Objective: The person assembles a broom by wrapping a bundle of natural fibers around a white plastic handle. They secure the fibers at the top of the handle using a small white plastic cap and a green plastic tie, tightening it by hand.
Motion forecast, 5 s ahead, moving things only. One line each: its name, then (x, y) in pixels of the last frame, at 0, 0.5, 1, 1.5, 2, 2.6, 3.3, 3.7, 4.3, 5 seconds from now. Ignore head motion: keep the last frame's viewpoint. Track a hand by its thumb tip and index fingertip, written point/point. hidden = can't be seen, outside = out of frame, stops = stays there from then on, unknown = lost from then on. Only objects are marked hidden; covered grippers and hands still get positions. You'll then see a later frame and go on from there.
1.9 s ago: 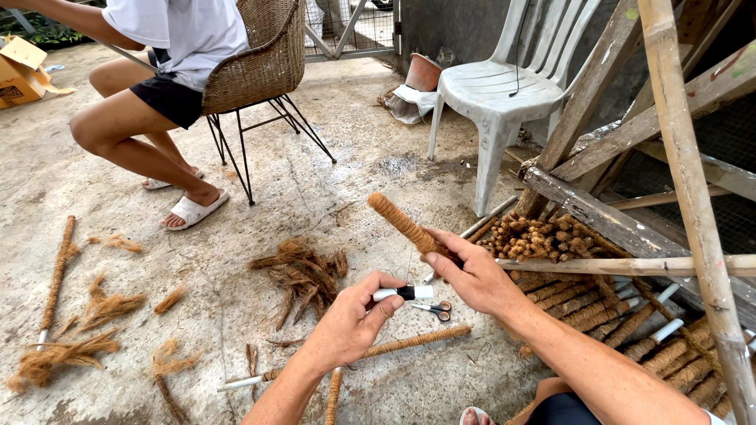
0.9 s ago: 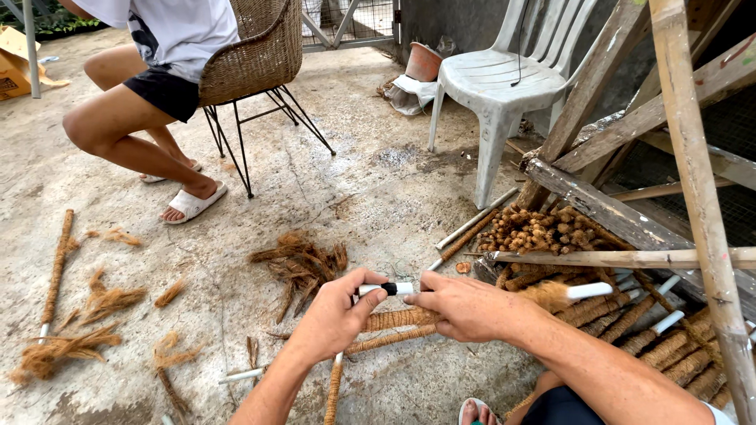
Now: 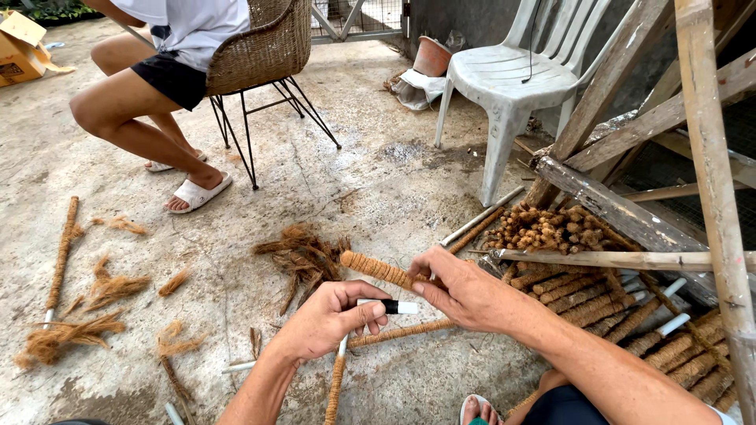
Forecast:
coir-wrapped white pole: (443, 290) (435, 291) (425, 291) (429, 299) (475, 313) (466, 306) (439, 295) (443, 306) (427, 293) (433, 301)
short white tube spool with black thread: (387, 307) (392, 302) (391, 281) (391, 280) (395, 285) (385, 298) (397, 312) (393, 284) (376, 261) (377, 267)
left hand: (384, 310)/(393, 307) (382, 300)/(395, 298) (386, 286)/(394, 277) (391, 292)/(390, 273) (392, 298)/(392, 279) (381, 308)/(386, 299) (389, 316)/(402, 307) (382, 292)/(394, 281) (371, 275)/(371, 256) (370, 280)/(368, 266)
right hand: (414, 292)/(412, 272) (414, 293)/(408, 274) (410, 310)/(410, 283) (420, 322)/(417, 286) (429, 337)/(420, 295) (443, 330)/(423, 303) (430, 298)/(406, 273) (425, 276)/(402, 261) (399, 288)/(390, 250) (398, 279)/(394, 254)

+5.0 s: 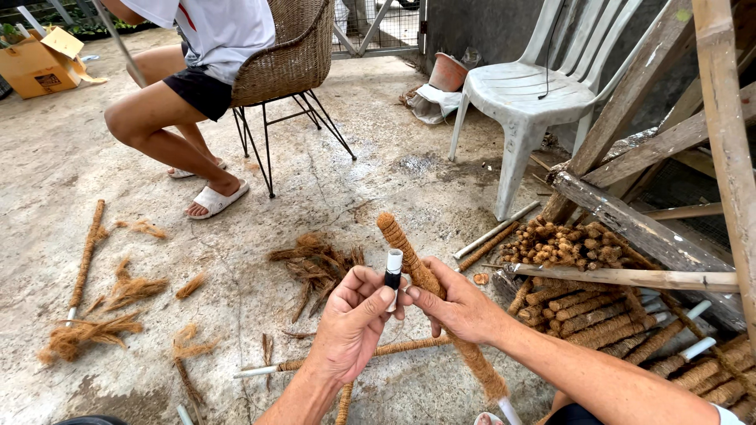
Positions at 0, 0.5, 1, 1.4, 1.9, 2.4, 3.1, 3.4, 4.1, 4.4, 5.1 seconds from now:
coir-wrapped white pole: (446, 314) (446, 310) (446, 312) (444, 313) (443, 314) (445, 317) (469, 309) (464, 313) (465, 311) (471, 307) (476, 310)
short white tube spool with black thread: (392, 279) (370, 277) (363, 284) (370, 280) (369, 293) (359, 297) (363, 286) (364, 291) (342, 288) (350, 288) (348, 294)
left hand: (386, 291)/(383, 277) (385, 289)/(381, 259) (376, 289)/(380, 263) (365, 274)/(378, 264) (391, 289)/(377, 284) (376, 278)/(383, 277) (358, 275)/(372, 267) (379, 285)/(368, 283) (362, 271)/(371, 274) (340, 278)/(361, 276) (372, 276)/(364, 288)
right hand: (413, 291)/(409, 267) (412, 302)/(413, 271) (419, 293)/(409, 285) (420, 296)/(406, 285) (418, 308)/(405, 282) (420, 296)/(406, 273) (447, 273)/(437, 251) (442, 277)/(433, 252) (458, 262)/(435, 246) (445, 269)/(451, 243) (453, 271)/(445, 247)

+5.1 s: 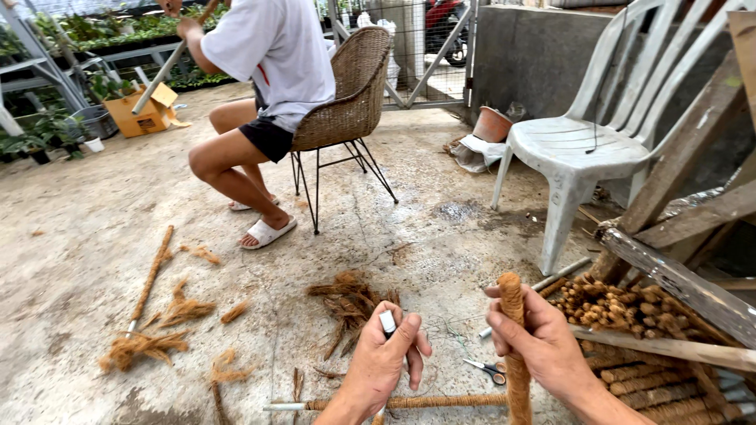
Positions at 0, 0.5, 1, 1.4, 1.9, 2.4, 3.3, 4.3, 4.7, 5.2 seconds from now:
coir-wrapped white pole: (516, 360) (521, 346) (517, 348) (512, 352) (519, 337) (485, 327) (455, 337) (463, 345) (461, 339) (463, 346)
short white tube spool with black thread: (390, 329) (402, 332) (407, 329) (393, 327) (394, 296) (396, 311) (349, 301) (362, 321) (353, 320) (356, 312)
left hand: (414, 314)/(405, 325) (393, 315)/(415, 319) (415, 319)/(407, 318) (410, 305)/(395, 308) (411, 288)/(419, 292) (397, 300)/(399, 292) (358, 290)/(366, 295) (378, 308)/(371, 312) (374, 309)/(379, 302) (350, 302)/(365, 298)
right hand: (493, 317)/(486, 293) (499, 306)/(495, 272) (491, 306)/(491, 281) (495, 303)/(477, 295) (508, 288)/(494, 274) (468, 272)/(465, 248) (426, 289)/(442, 253) (441, 300)/(441, 261) (453, 291)/(443, 264) (448, 295)/(443, 271)

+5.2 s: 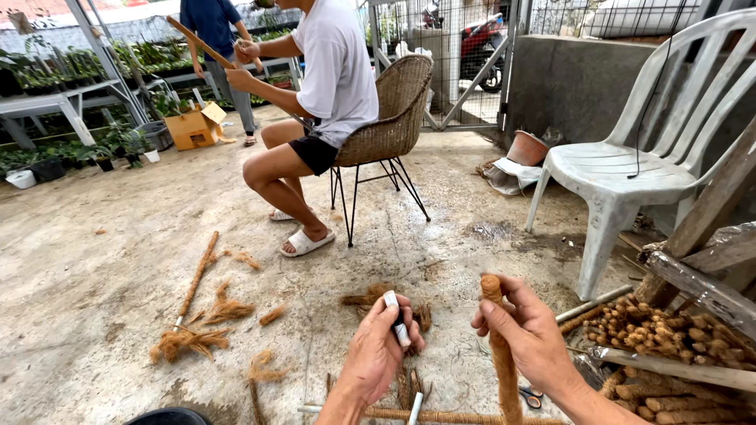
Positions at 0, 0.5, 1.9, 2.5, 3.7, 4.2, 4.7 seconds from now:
coir-wrapped white pole: (503, 360) (507, 370) (521, 385) (523, 380) (533, 383) (533, 376) (533, 368)
short white tube spool with black thread: (397, 319) (404, 329) (395, 325) (386, 321) (377, 322) (378, 316) (379, 333)
left hand: (392, 308)/(406, 306) (425, 331)/(408, 323) (395, 319)/(396, 312) (401, 320)/(398, 317) (386, 310)/(393, 314) (379, 310)/(380, 304) (394, 318)/(387, 323)
right hand: (489, 308)/(483, 285) (489, 322)/(496, 294) (526, 306)/(503, 286) (510, 313)/(492, 289) (527, 308)/(516, 287) (520, 307)/(507, 285) (516, 309)/(504, 292)

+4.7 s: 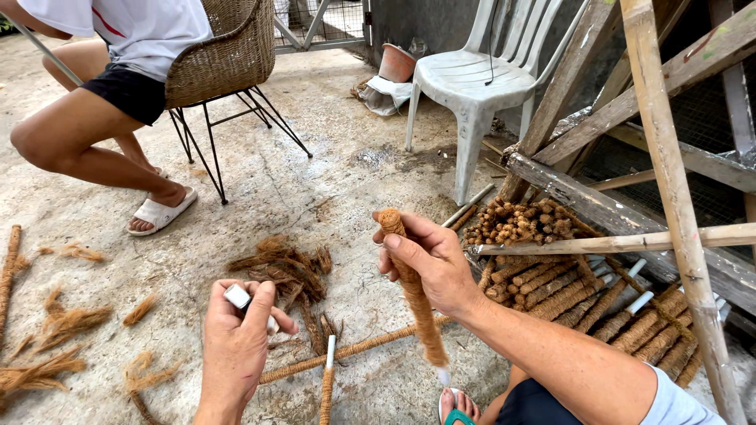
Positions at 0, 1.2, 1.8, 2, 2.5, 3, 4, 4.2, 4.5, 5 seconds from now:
coir-wrapped white pole: (416, 295) (410, 288) (416, 292) (416, 290) (416, 292) (414, 299) (406, 309) (389, 313) (385, 291) (369, 313)
short white tube spool with black thread: (250, 307) (257, 286) (247, 298) (238, 293) (263, 291) (276, 297) (303, 290) (286, 291) (348, 336) (322, 300)
left hand: (265, 284)/(258, 292) (272, 282)/(264, 281) (270, 278)/(268, 285) (241, 272)/(259, 283) (267, 284)/(270, 278) (296, 296)/(277, 297) (301, 298)/(308, 288) (293, 296)/(286, 293) (349, 345)/(344, 339) (323, 306)/(316, 303)
right hand: (392, 241)/(379, 225) (405, 228)/(390, 199) (403, 227)/(396, 193) (402, 226)/(399, 192) (409, 223)/(396, 198) (388, 263)/(374, 226) (360, 286)/(366, 278) (350, 314)/(356, 302) (357, 304)/(361, 293) (348, 329)/(354, 316)

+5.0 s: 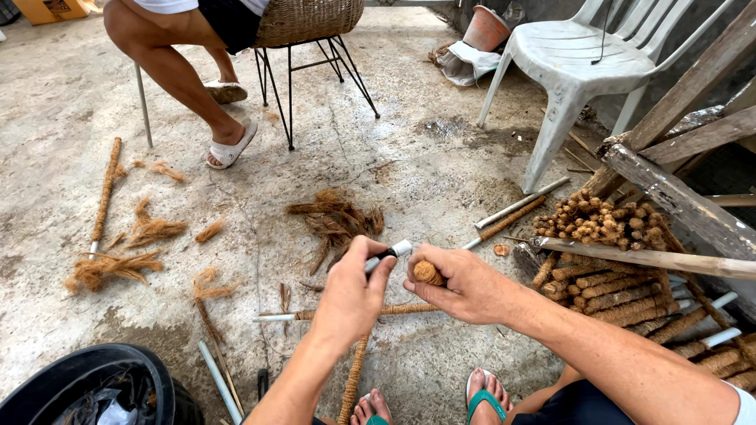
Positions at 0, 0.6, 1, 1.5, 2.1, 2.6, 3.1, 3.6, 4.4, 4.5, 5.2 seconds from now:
coir-wrapped white pole: (433, 279) (457, 314) (450, 316) (427, 282) (454, 269) (448, 279) (449, 273) (454, 299) (432, 288) (432, 292) (464, 324)
short white tube spool with black thread: (387, 256) (413, 297) (401, 257) (394, 250) (403, 249) (397, 255) (391, 258) (379, 240) (381, 242) (386, 247) (416, 301)
left hand: (388, 262)/(381, 258) (415, 305)/(417, 295) (392, 263)/(407, 242) (396, 257)/(397, 233) (397, 256)/(410, 241) (388, 247)/(397, 251) (383, 248)/(397, 241) (372, 241)/(381, 230) (387, 248)/(385, 230) (397, 253)/(391, 232) (418, 317)/(423, 304)
right hand: (410, 289)/(417, 279) (425, 282)/(427, 276) (434, 253)/(425, 242) (410, 296)/(410, 272) (422, 266)/(417, 245) (416, 281)/(407, 254) (417, 276)/(413, 255) (431, 266)/(427, 256) (413, 302)/(405, 284) (414, 304)/(405, 286) (440, 289)/(426, 280)

